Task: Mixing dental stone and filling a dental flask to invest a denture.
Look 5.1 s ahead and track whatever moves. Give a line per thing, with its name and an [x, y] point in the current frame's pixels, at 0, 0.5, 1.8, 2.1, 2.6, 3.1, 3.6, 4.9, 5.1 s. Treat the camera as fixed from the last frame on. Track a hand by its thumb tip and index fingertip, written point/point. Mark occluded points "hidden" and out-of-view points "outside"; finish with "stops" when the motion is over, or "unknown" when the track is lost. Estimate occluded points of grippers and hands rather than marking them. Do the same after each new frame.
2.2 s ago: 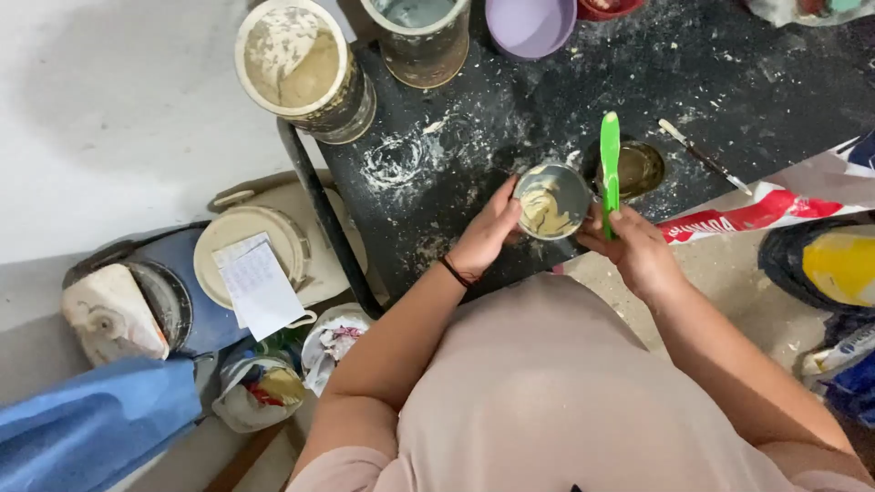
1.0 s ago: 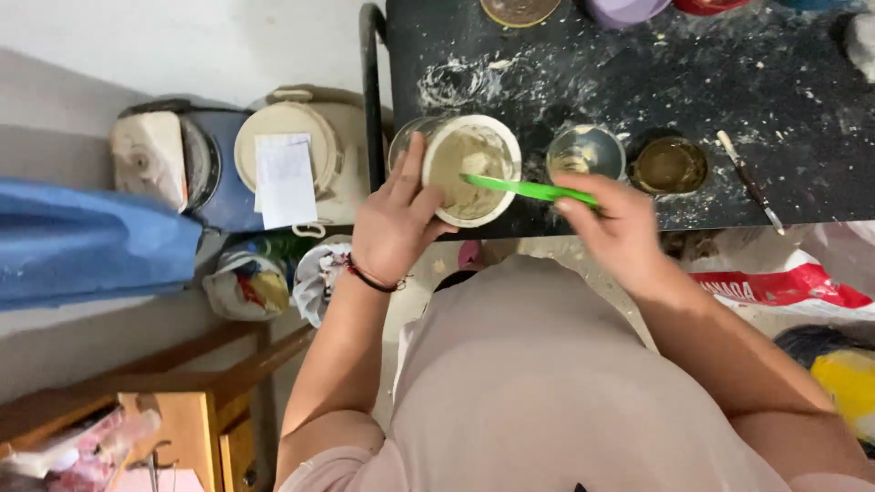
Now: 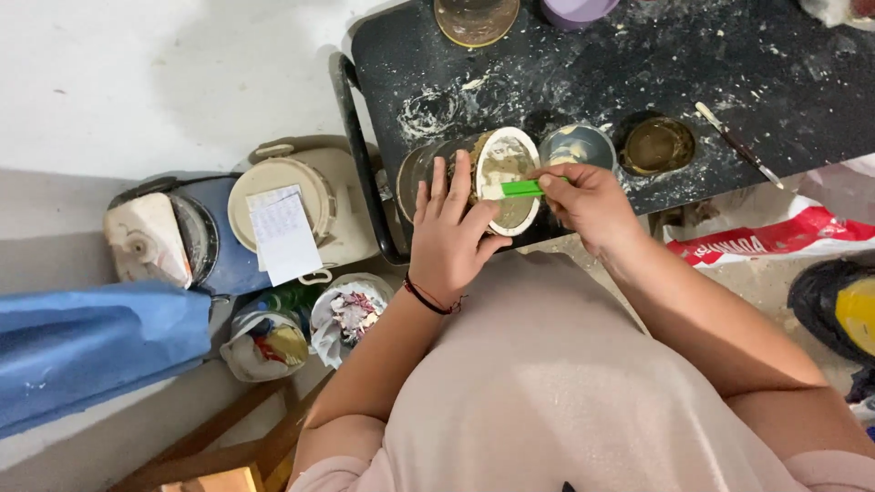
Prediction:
green-handled spatula: [520, 189] [571, 164] [511, 209] [519, 204] [593, 170] [604, 154] hidden [614, 156] [612, 160]
left hand: [511, 240]/[493, 209] [514, 228]/[497, 194] [523, 246]/[504, 223] [525, 244]/[506, 219] [521, 231]/[503, 202] [499, 224]/[477, 198] [526, 246]/[509, 222] [507, 220]/[480, 199] [509, 227]/[484, 203]
right hand: [545, 180]/[534, 175] [619, 157]/[608, 149] [518, 208]/[509, 201] [540, 193]/[531, 188] [641, 162]/[627, 153] [646, 192]/[634, 180] [514, 194]/[512, 191] [647, 159]/[640, 152] [641, 167]/[634, 152]

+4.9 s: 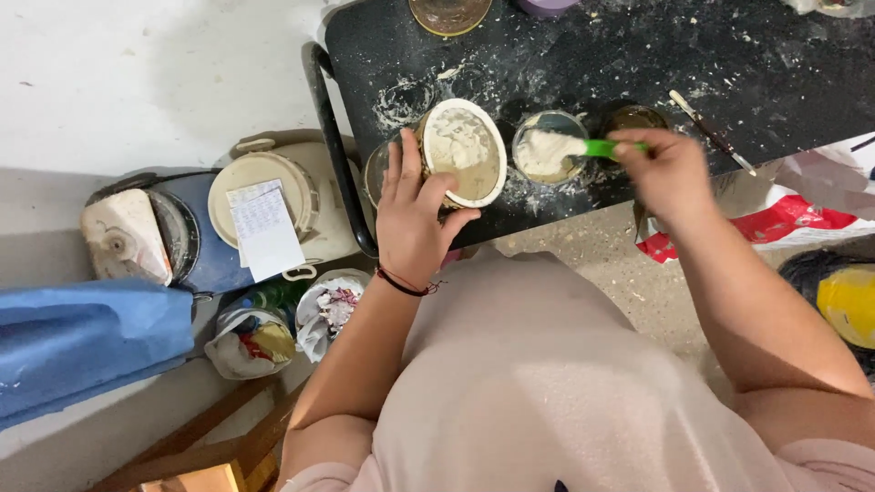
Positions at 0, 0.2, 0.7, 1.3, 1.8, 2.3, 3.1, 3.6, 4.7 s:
green-handled spatula: [585, 146] [582, 150] [588, 149] [486, 208] [496, 197] [600, 142] [578, 157] [603, 137] [552, 159]
white-rimmed canister of dental stone powder: [446, 159] [448, 163] [448, 166] [455, 182] [452, 177] [445, 161] [443, 164] stops
left hand: [478, 211]/[450, 190] [480, 218]/[453, 194] [480, 222]/[454, 200] [499, 238]/[485, 214] [497, 230]/[476, 208] [483, 213]/[451, 190] [477, 217]/[447, 197] [478, 226]/[449, 200] [485, 223]/[457, 198]
right hand: [617, 149]/[610, 142] [610, 157]/[604, 142] [621, 150]/[612, 137] [492, 205]/[478, 198] [519, 191]/[509, 182] [641, 141]/[628, 133] [602, 166]/[596, 150] [639, 136]/[628, 124] [603, 152]/[589, 141]

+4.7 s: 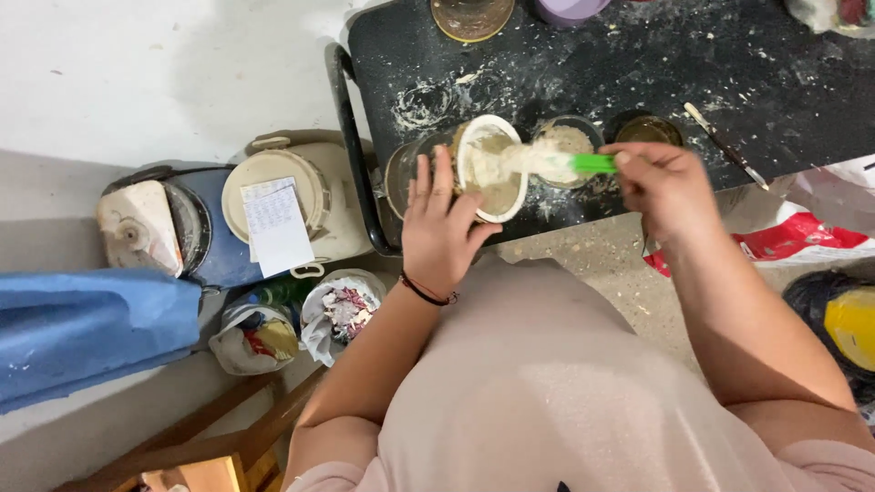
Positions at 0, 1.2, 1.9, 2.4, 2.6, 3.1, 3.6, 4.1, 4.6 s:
green-handled spatula: [571, 163] [585, 183] [554, 195] stops
white-rimmed canister of dental stone powder: [463, 171] outside stops
purple water bowl: [573, 10] [573, 10] outside [625, 18] [638, 65] [629, 117] [624, 120] [622, 118] [625, 108]
left hand: [502, 225]/[475, 198] [369, 18]/[333, 6] [457, 108]/[410, 64] [521, 156]/[516, 135] [510, 152]/[508, 131] [504, 193]/[505, 168] [510, 200]/[508, 166] stops
right hand: [623, 158]/[609, 147] [584, 157]/[585, 158] [568, 31]/[578, 15] [620, 85]/[641, 59] [635, 127]/[654, 104] [626, 172]/[648, 156] [620, 172]/[642, 158] [623, 168]/[641, 159] [622, 166]/[643, 148]

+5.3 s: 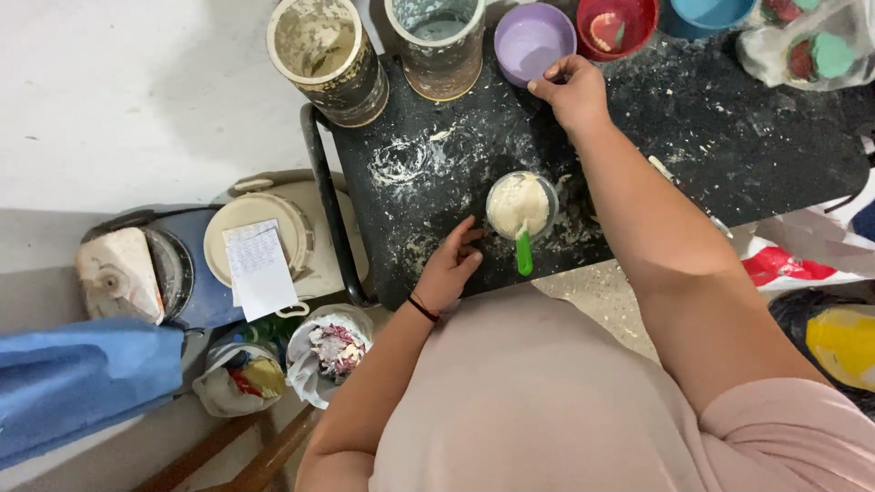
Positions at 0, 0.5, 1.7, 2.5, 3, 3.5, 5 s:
green-handled spatula: [524, 247] [524, 247] [556, 204] [566, 208] [565, 201] [556, 196] [542, 214]
purple water bowl: [535, 44] [530, 70] stops
left hand: [479, 253]/[472, 216] [505, 248]/[473, 183] [524, 246]/[514, 167] [524, 230]/[519, 172] [524, 240]/[515, 165] stops
right hand: [532, 83]/[552, 79] [542, 256]/[521, 221] [538, 215]/[530, 203] [543, 220]/[540, 210] [545, 208]/[540, 202] [540, 203]/[528, 196] [517, 227]/[509, 221]

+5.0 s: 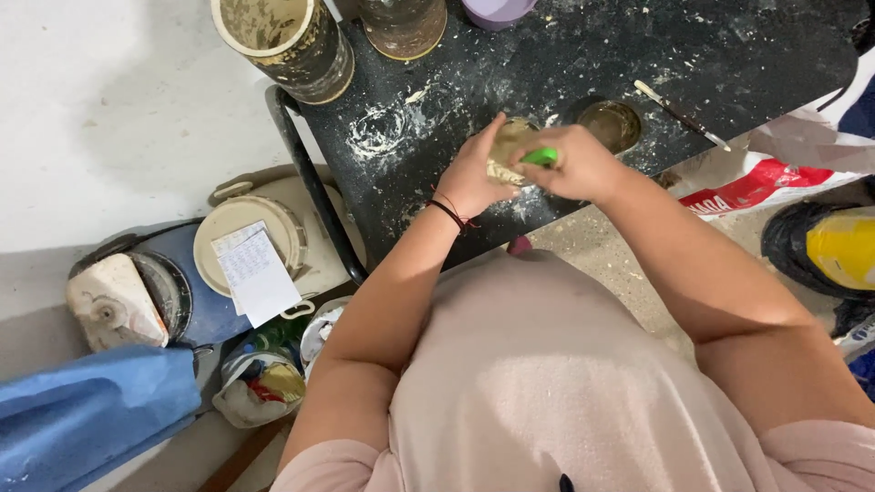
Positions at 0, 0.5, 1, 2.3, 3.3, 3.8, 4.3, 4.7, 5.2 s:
green-handled spatula: [536, 157] [542, 160] [543, 166] [547, 178] stops
purple water bowl: [498, 10] [498, 10] [498, 10] outside [581, 113] [572, 125] [567, 128] [567, 127] [567, 81]
left hand: [520, 192]/[503, 113] [522, 191]/[504, 112] [520, 193]/[502, 113] [475, 209]/[457, 148] [467, 233]/[467, 207] stops
right hand: [513, 173]/[504, 168] [520, 174]/[519, 165] [525, 180]/[518, 173] [504, 40]/[503, 5] [595, 165]/[613, 154] [590, 173]/[605, 161] [588, 174]/[602, 160] [589, 173]/[603, 160] [588, 122]/[604, 121]

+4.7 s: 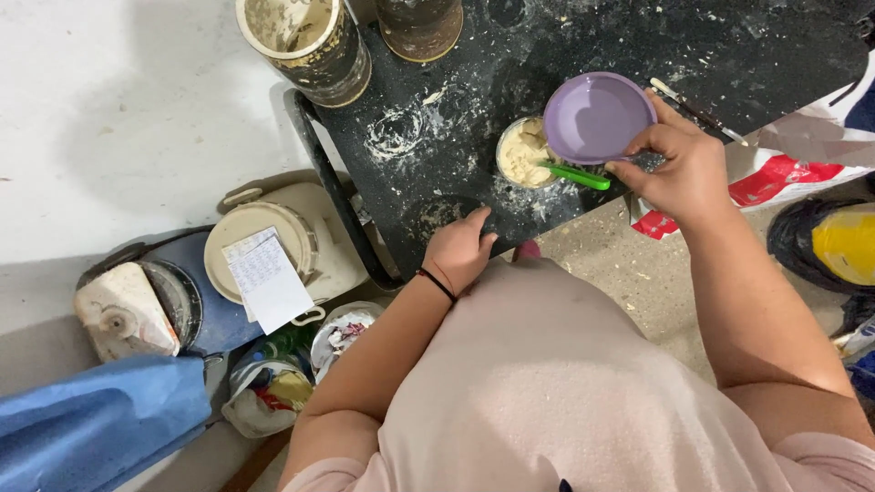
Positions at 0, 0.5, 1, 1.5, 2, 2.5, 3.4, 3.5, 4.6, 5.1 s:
green-handled spatula: [573, 174] [573, 174] [573, 174] [574, 176] [582, 143] [562, 141] [590, 153] [581, 161] [584, 125] hidden
purple water bowl: [599, 119] [599, 72] outside [524, 1] stops
left hand: [492, 234]/[487, 207] [492, 231]/[486, 204] [488, 229]/[481, 202] [522, 195]/[498, 124] [542, 198]/[524, 113] [543, 198]/[522, 113] [542, 193]/[522, 113] [544, 192]/[524, 113] [527, 191]/[501, 107] [468, 137]/[508, 108]
right hand: [615, 167]/[630, 153] [614, 116]/[630, 114] [524, 26]/[546, 24] [576, 194]/[560, 153] [564, 160]/[566, 142] [547, 156]/[537, 151] [569, 166]/[564, 163] [557, 169]/[554, 166] [588, 113]/[578, 115] [528, 128]/[542, 136]

